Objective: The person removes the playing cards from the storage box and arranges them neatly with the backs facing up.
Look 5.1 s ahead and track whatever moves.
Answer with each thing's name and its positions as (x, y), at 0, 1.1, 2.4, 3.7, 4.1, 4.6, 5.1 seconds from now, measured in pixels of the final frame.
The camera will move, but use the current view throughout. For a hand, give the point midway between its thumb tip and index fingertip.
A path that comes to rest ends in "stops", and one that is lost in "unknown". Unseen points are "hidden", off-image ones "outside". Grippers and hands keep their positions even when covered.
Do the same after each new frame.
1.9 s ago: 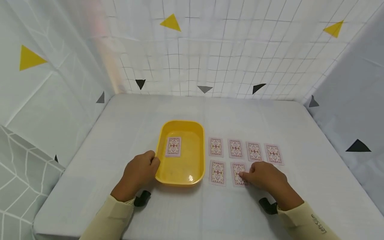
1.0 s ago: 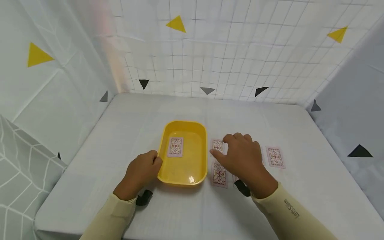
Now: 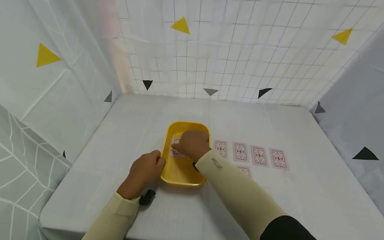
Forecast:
red-backed playing card: (178, 148) (181, 138) (265, 177) hidden hidden (264, 178) (264, 178)
right hand: (183, 149) (187, 143) (270, 180) (251, 157) (211, 141) (179, 140) (182, 151)

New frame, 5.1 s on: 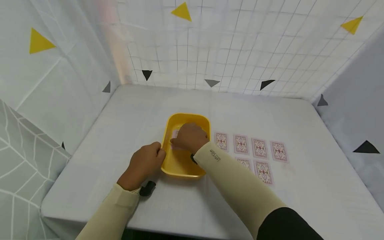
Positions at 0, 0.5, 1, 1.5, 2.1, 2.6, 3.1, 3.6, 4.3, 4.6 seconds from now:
red-backed playing card: (178, 139) (179, 140) (179, 132) (196, 130) (250, 148) (283, 167) (286, 176) stops
right hand: (182, 144) (183, 143) (186, 134) (202, 133) (259, 151) (291, 171) (294, 180) (291, 165) (230, 133) (206, 125)

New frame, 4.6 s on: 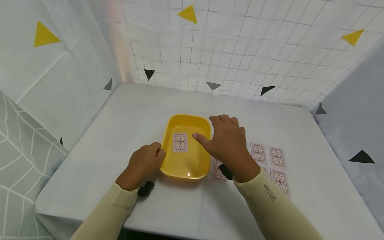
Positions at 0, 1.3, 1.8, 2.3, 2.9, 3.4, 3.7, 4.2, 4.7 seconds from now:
red-backed playing card: (181, 142) (181, 142) (179, 140) (182, 136) (207, 134) (253, 147) (280, 161) (302, 180) hidden
right hand: (207, 128) (183, 146) (186, 141) (187, 138) (212, 135) (254, 147) (283, 161) (305, 179) unknown

